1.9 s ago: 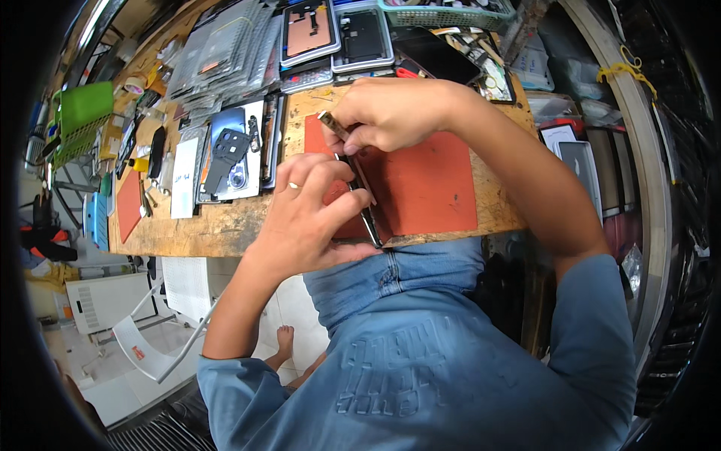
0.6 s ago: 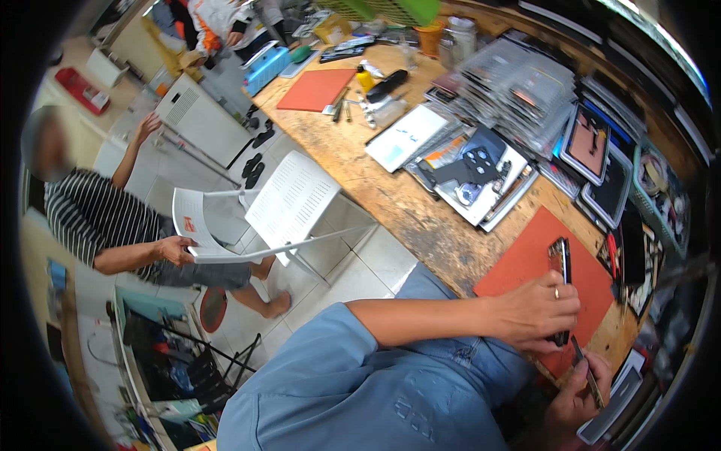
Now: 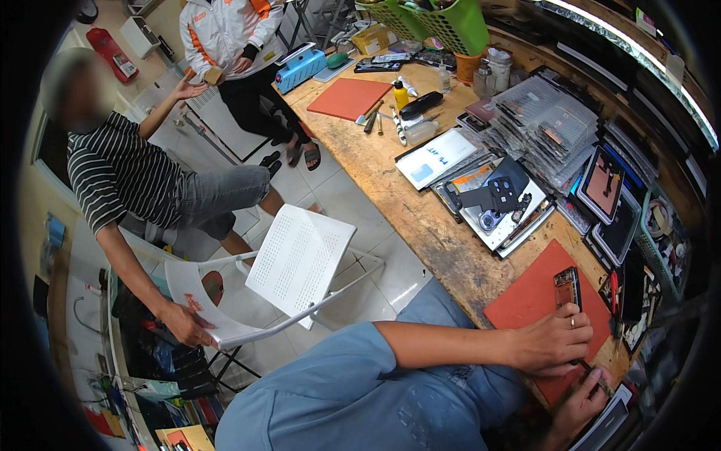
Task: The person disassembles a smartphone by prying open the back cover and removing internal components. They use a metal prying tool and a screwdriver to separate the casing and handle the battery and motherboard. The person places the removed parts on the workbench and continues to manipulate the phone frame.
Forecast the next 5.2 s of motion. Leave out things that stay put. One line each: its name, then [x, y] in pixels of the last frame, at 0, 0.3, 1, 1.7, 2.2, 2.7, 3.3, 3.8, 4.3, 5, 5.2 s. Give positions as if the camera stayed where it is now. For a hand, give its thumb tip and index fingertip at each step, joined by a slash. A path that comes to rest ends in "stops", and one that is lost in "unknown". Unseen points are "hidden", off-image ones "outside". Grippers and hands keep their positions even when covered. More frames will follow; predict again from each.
black smartphone with white label: [570, 310] [568, 315] [550, 315] [560, 321] [564, 318] stops
thin metal prying tool: [596, 379] [580, 392] [580, 408] [577, 398] [581, 387] [578, 383] [593, 390] stops
left hand: [567, 370]/[576, 355] [568, 372]/[576, 357] [542, 365]/[550, 356] [553, 376]/[565, 362] [557, 374]/[571, 358] [561, 370]/[573, 358] [563, 371]/[575, 356] stops
right hand: [599, 372]/[593, 372] [578, 376]/[575, 374] [564, 389]/[576, 391] [568, 387]/[572, 390] [575, 377]/[578, 381] [573, 374]/[578, 375] [590, 383]/[590, 385] [582, 379]/[583, 383] stops

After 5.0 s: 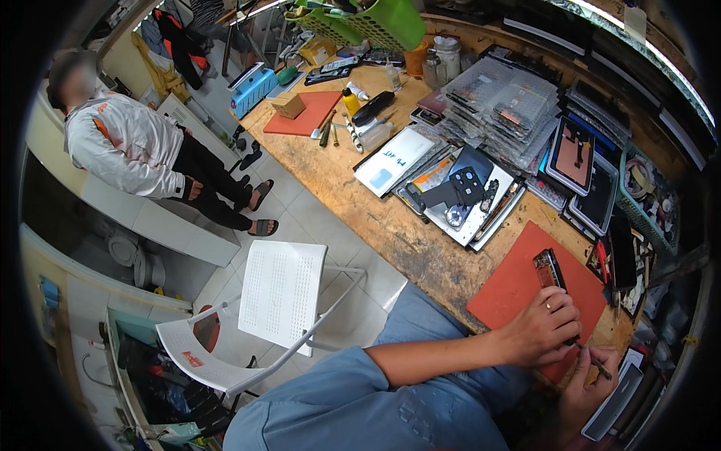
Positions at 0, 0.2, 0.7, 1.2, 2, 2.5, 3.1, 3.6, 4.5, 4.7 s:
black smartphone with white label: [558, 295] [559, 294] [556, 296] [540, 299] [536, 297] [540, 298] [545, 291] [529, 294] [553, 269] [552, 271]
thin metal prying tool: [595, 362] [595, 361] [593, 365] [581, 377] [570, 374] [574, 364] [591, 319] [584, 330] stops
left hand: [565, 348]/[575, 328] [566, 347]/[575, 329] [563, 350]/[574, 331] [543, 349]/[551, 335] [534, 351]/[540, 333] [540, 348]/[545, 331] [553, 335]/[554, 325] [486, 367]/[485, 364] [293, 115]/[282, 98] [292, 125]/[280, 113]
right hand: [588, 352]/[588, 356] [588, 351]/[589, 355] [584, 355]/[584, 356] [564, 363]/[574, 363] [552, 367]/[564, 365] [554, 360]/[568, 359] [584, 331]/[588, 331] [527, 325]/[557, 293] [543, 306]/[567, 279] [543, 309]/[567, 281]

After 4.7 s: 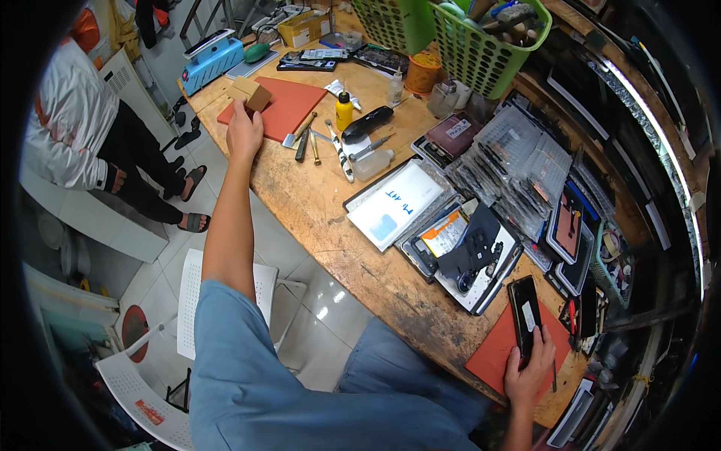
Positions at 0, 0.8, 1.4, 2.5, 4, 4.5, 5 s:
black smartphone with white label: [526, 320] [532, 321] [504, 355] [501, 357] [507, 362] [510, 361] [513, 361]
thin metal prying tool: [554, 373] [556, 373] [558, 372] [547, 419] [545, 426] [538, 420] [550, 411]
left hand: [254, 114]/[243, 95] [406, 286]/[403, 291] [488, 374]/[511, 371] [483, 380]/[511, 376] [509, 380]/[509, 378] [514, 379]/[511, 377] [520, 378]/[514, 376]
right hand: [516, 352]/[538, 329] [531, 346]/[544, 328] [545, 373]/[553, 370] [525, 403]/[537, 403] [521, 409]/[534, 409] [520, 406]/[529, 405] [526, 405]/[538, 399]

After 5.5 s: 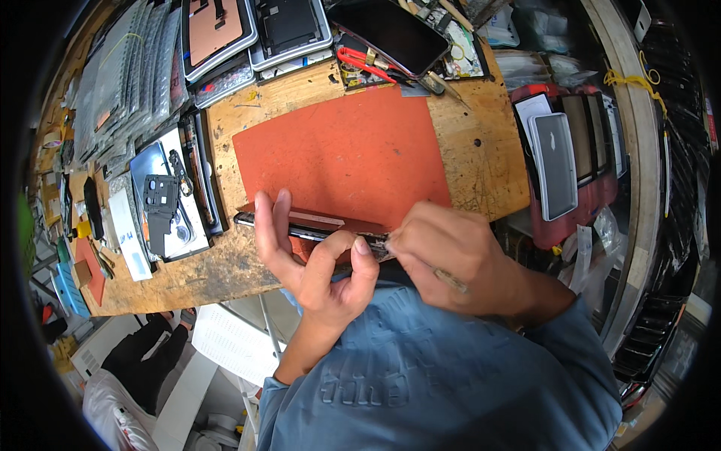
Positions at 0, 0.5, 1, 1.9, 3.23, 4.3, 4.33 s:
thin metal prying tool: [430, 268] [455, 263] [450, 276] [435, 285] [457, 259] [441, 268] [439, 270]
right hand: [398, 258]/[402, 251] [416, 258]/[422, 248] [416, 271]/[427, 260] [403, 266]/[417, 264] [418, 257]/[429, 254] [413, 260]/[426, 258] [410, 260]/[422, 259]

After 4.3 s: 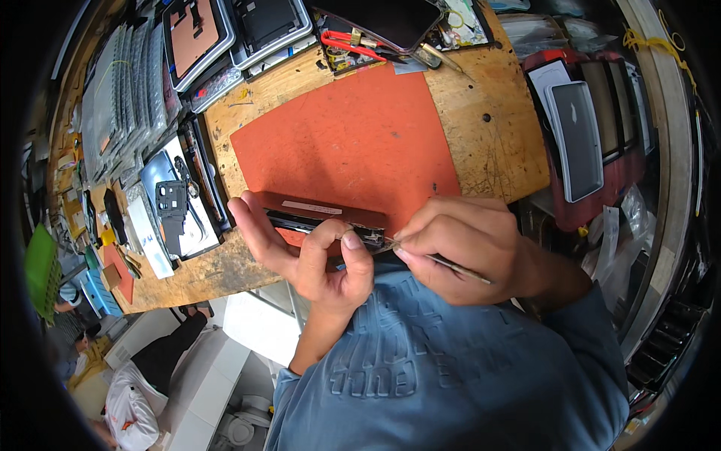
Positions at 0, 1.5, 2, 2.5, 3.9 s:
thin metal prying tool: [439, 259] [431, 280] [430, 263] [436, 267] [429, 258]
right hand: [410, 248]/[420, 248] [414, 269]/[421, 263] [400, 252]/[417, 250] [417, 260]/[429, 255] [395, 244]/[409, 244]

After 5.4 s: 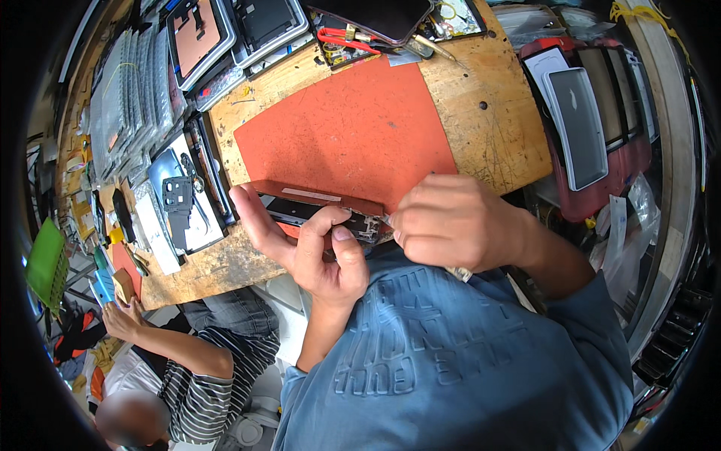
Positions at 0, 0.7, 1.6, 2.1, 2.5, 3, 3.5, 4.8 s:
thin metal prying tool: [430, 251] [425, 254] [422, 258] [423, 241] [451, 242] [425, 250] [419, 246] [415, 247]
left hand: [337, 227]/[340, 211] [336, 226]/[343, 202] [337, 235]/[343, 199] [342, 232]/[343, 191] [343, 235]/[344, 191] [340, 241]/[347, 193] [338, 240]/[341, 190] [349, 248]/[348, 187]
right hand: [412, 250]/[420, 241] [408, 252]/[416, 242] [409, 253]/[422, 245] [395, 236]/[401, 224] [421, 240]/[432, 232] [402, 241]/[414, 238] [405, 238]/[409, 234] [409, 243]/[417, 241]

